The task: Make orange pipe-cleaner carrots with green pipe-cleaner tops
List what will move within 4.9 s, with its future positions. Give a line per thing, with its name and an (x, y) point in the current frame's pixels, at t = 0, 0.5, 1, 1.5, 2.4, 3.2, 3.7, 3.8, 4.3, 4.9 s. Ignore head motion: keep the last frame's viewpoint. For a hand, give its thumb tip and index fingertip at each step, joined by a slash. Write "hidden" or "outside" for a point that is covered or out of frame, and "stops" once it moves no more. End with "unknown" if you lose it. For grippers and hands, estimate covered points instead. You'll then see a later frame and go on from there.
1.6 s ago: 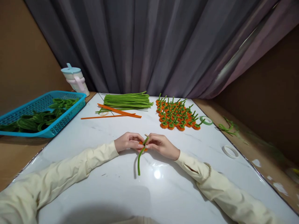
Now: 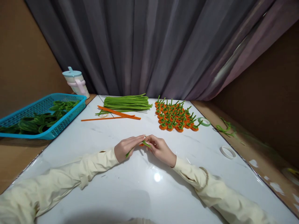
left hand: (136, 144)/(146, 139) (143, 140)/(143, 143) (146, 139)/(145, 145) (141, 141)/(145, 139) (143, 136)/(143, 138) (145, 139)/(141, 139) (144, 136)/(143, 142) (142, 134)/(143, 140) (143, 139)/(143, 145) (143, 150)/(146, 142)
right hand: (146, 142)/(145, 144) (148, 147)/(144, 148) (150, 148)/(145, 146) (144, 142)/(144, 147) (147, 142)/(147, 138) (142, 149)/(142, 143) (145, 147)/(144, 145) (146, 144)/(145, 143) (147, 146)/(143, 141) (152, 148)/(149, 144)

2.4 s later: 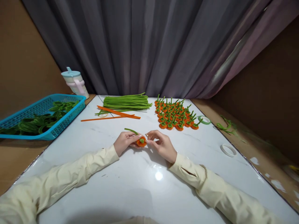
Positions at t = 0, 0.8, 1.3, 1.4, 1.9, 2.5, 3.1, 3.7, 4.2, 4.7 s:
orange pipe-cleaner carrot with green top: (141, 142) (141, 144) (141, 142) (142, 141) (141, 142) (147, 142) (147, 146) stops
left hand: (143, 135)/(142, 138) (145, 138)/(141, 139) (143, 135)/(143, 142) (142, 133)/(143, 139) (143, 138)/(143, 144) (143, 149)/(146, 141) (141, 149)/(147, 144) stops
right hand: (146, 141)/(146, 137) (142, 148)/(142, 142) (145, 146)/(144, 144) (146, 143)/(145, 142) (147, 145)/(143, 140) (152, 147)/(149, 144) (150, 150)/(146, 146) (152, 150)/(147, 149) (152, 147)/(148, 144) (153, 146)/(148, 147)

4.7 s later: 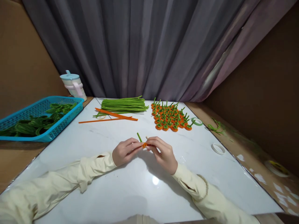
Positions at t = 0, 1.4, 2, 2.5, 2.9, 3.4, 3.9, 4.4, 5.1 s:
orange pipe-cleaner carrot with green top: (144, 144) (143, 144) (144, 143) (143, 143) (144, 143) (149, 137) (144, 144) (144, 146) (142, 145)
left hand: (139, 149)/(146, 144) (138, 147)/(145, 144) (140, 143)/(142, 142) (139, 144)/(144, 143) (138, 146)/(146, 143) (141, 142)/(142, 133) (142, 143)/(143, 140) (142, 143)/(144, 144) (143, 147)/(143, 141)
right hand: (150, 145)/(145, 146) (149, 147)/(143, 145) (149, 145)/(145, 144) (149, 145)/(144, 144) (149, 145)/(144, 144) (152, 136)/(151, 130) (146, 146)/(143, 139) (146, 147)/(146, 145) (147, 147)/(146, 145)

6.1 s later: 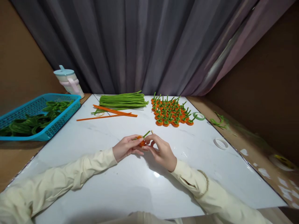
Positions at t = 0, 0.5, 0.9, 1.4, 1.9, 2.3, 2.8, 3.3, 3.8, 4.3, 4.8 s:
orange pipe-cleaner carrot with green top: (142, 141) (142, 140) (141, 140) (137, 141) (134, 146) (135, 145) (130, 136) (133, 139) (128, 135) (128, 127) (133, 127)
wooden stick: (152, 133) (152, 133) (152, 133) (152, 133) (152, 133) (152, 133) (153, 133) (154, 137) (151, 138) (157, 128) (152, 118)
left hand: (144, 140)/(146, 140) (144, 138)/(147, 143) (144, 139)/(146, 145) (139, 137)/(145, 139) (133, 142)/(145, 142) (135, 142)/(143, 140) (134, 130)/(136, 134) (134, 135)/(137, 135) (135, 131)/(137, 135) (134, 124)/(135, 125) (137, 118)/(141, 122)
right hand: (147, 145)/(144, 142) (146, 144)/(145, 143) (146, 143)/(144, 141) (148, 145)/(143, 142) (145, 147)/(142, 144) (145, 147)/(143, 148) (155, 135)/(155, 131) (158, 142)/(156, 135) (155, 143)/(154, 139) (145, 133)/(144, 132) (143, 121)/(141, 129)

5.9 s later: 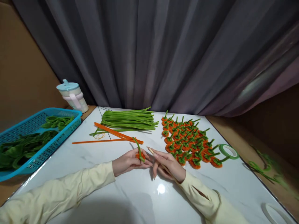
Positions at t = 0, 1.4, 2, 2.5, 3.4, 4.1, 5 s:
orange pipe-cleaner carrot with green top: (140, 156) (146, 158) (145, 157) (145, 156) (149, 153) (149, 157) (152, 150)
wooden stick: (164, 166) (169, 173) (167, 173) (167, 171) (167, 171) (169, 174) (171, 175)
left hand: (145, 163)/(148, 155) (151, 166)/(151, 159) (153, 166)/(153, 159) (155, 165)/(153, 160) (151, 148)/(152, 154) (153, 150)/(154, 156) (153, 151)/(156, 148)
right hand: (154, 154)/(145, 149) (151, 158)/(147, 151) (150, 158)/(144, 151) (151, 162)/(145, 151) (150, 158)/(147, 148) (149, 156)/(149, 164) (153, 156)/(148, 151)

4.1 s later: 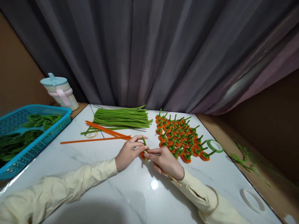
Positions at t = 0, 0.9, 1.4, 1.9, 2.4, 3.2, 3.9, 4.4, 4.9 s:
orange pipe-cleaner carrot with green top: (144, 154) (146, 146) (146, 152) (146, 154) (142, 144) (139, 158) (139, 174) (139, 163) (139, 163)
wooden stick: (164, 169) (165, 170) (154, 152) (152, 152) (154, 155) (142, 186) stops
left hand: (148, 146)/(149, 152) (148, 148)/(151, 145) (147, 145)/(148, 157) (148, 149)/(150, 155) (144, 145)/(147, 146) (140, 155)/(141, 160) (143, 169)/(140, 176) (145, 157)/(143, 169) (147, 156)/(144, 161)
right hand: (144, 152)/(144, 160) (148, 152)/(143, 148) (151, 154)/(146, 160) (155, 158)/(150, 163) (150, 153)/(145, 146) (150, 162)/(144, 160) (149, 177)/(142, 179) (150, 171)/(142, 169) (148, 167)/(142, 166)

